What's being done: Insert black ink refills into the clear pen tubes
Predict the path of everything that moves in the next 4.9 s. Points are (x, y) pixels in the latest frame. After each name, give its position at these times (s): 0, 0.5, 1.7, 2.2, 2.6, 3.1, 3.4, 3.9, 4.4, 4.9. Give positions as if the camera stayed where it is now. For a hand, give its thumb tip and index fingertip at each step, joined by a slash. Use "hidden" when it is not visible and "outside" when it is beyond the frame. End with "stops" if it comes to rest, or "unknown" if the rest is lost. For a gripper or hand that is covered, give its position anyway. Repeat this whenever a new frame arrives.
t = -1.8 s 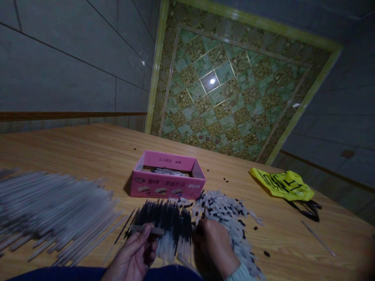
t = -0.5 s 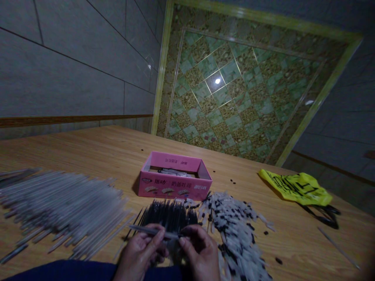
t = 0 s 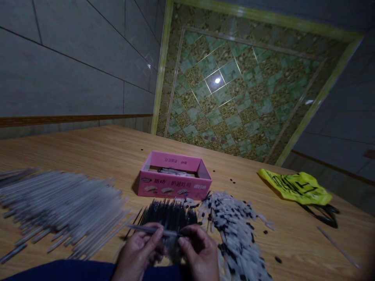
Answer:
clear pen tube: (152, 230) (153, 233) (154, 232) (155, 231) (156, 229) (165, 227) (167, 233) (168, 237) (169, 237) (168, 242)
translucent pen cap: hidden hidden hidden hidden hidden (206, 210) (193, 220) (192, 226) (189, 227) (184, 236)
left hand: (164, 230)/(161, 229) (165, 233)/(163, 233) (166, 232)/(164, 233) (164, 229)/(161, 227) (160, 228)/(165, 217) (166, 235)/(168, 222) (167, 238)/(171, 229) (167, 239)/(171, 231) (167, 239)/(170, 236) (166, 244)/(170, 244)
right hand: (180, 238)/(182, 236) (182, 236)/(181, 239) (183, 236)/(181, 257) (192, 224)/(191, 234) (221, 225)/(217, 226) (204, 216)/(201, 212) (197, 221)/(193, 216) (197, 224)/(193, 219) (192, 229)/(188, 223) (191, 231)/(187, 241)

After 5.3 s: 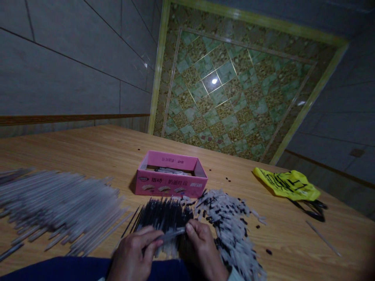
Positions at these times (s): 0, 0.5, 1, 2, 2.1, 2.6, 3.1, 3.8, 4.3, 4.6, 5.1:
clear pen tube: (165, 237) (168, 234) (183, 168) hidden hidden hidden hidden hidden hidden hidden hidden
translucent pen cap: (180, 231) (181, 231) (194, 171) hidden hidden hidden hidden hidden hidden hidden hidden
clear pen tube: hidden hidden hidden (126, 221) (121, 224) (132, 207) (133, 213) (123, 197) (144, 218) (138, 215) (141, 214)
black ink refill: hidden hidden hidden hidden hidden hidden hidden (182, 228) (198, 222) (180, 221) (182, 224)
left hand: (159, 239)/(165, 236) (160, 235)/(166, 229) (115, 223)/(120, 217) (128, 217)/(137, 207) (130, 216)/(140, 207) (135, 206)/(138, 203) (136, 210)/(141, 206) (135, 195)/(139, 196) (141, 209)/(144, 211) (137, 212)/(138, 211) (139, 214)/(140, 212)
right hand: (186, 224)/(191, 242) (187, 221)/(192, 236) (198, 170)/(196, 166) (171, 241)/(170, 240) (170, 242)/(170, 242) (179, 248)/(174, 240) (182, 243)/(174, 237) (188, 242)/(180, 236) (225, 223)/(217, 220) (213, 225)/(208, 224) (212, 228)/(207, 225)

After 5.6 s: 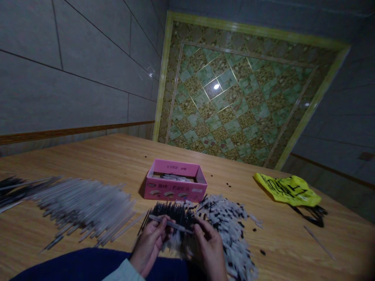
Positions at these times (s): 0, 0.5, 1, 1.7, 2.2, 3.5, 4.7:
clear pen tube: (166, 222) (156, 216) (157, 217) (159, 216) (156, 213) (162, 214) (157, 215)
left hand: (167, 221)/(167, 218) (157, 220)/(157, 212) (160, 219)/(160, 213) (163, 218)/(160, 213) (161, 215)/(158, 210) (167, 216)/(163, 211) (163, 215)/(160, 214)
right hand: (197, 225)/(193, 221) (211, 237)/(207, 237) (203, 224)/(198, 225) (203, 225)/(198, 222) outside/(174, 265) (184, 280)/(185, 270) (188, 223)/(185, 219)

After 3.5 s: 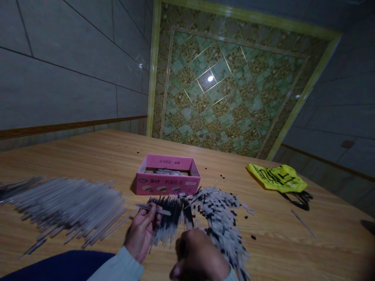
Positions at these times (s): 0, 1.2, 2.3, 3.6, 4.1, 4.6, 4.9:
right hand: (177, 271)/(179, 260) (181, 215)/(177, 212) (171, 220)/(171, 217) (170, 219)/(169, 223) (172, 219)/(169, 234) (169, 221)/(169, 230) (181, 212)/(180, 228)

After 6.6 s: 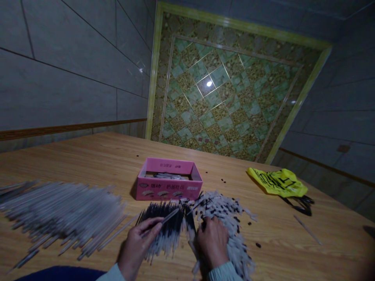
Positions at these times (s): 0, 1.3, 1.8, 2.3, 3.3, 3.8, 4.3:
clear pen tube: (161, 222) (164, 227) (163, 228) (162, 232) (184, 208) (187, 204) (175, 173)
translucent pen cap: hidden (186, 218) (182, 221) (180, 229) (195, 215) (198, 213) hidden
left hand: (161, 225)/(162, 220) (162, 225)/(162, 225) (164, 228)/(165, 228) (163, 233)/(164, 233) (133, 217)/(138, 209) (130, 221)/(137, 214) (157, 226)/(161, 226)
right hand: (204, 227)/(206, 226) (189, 218)/(187, 214) (185, 221)/(185, 218) (184, 224)/(188, 228) (199, 215)/(201, 219) (201, 212)/(203, 213) (187, 171)/(187, 170)

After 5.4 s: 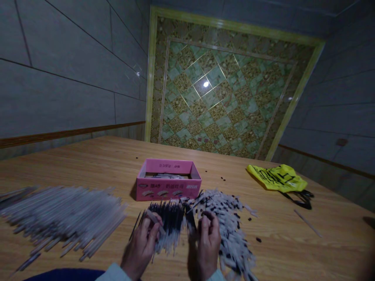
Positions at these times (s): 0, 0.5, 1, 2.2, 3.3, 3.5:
clear pen tube: hidden hidden hidden (138, 215) (154, 219) (165, 227)
black ink refill: hidden hidden hidden (175, 219) (186, 222) (182, 229)

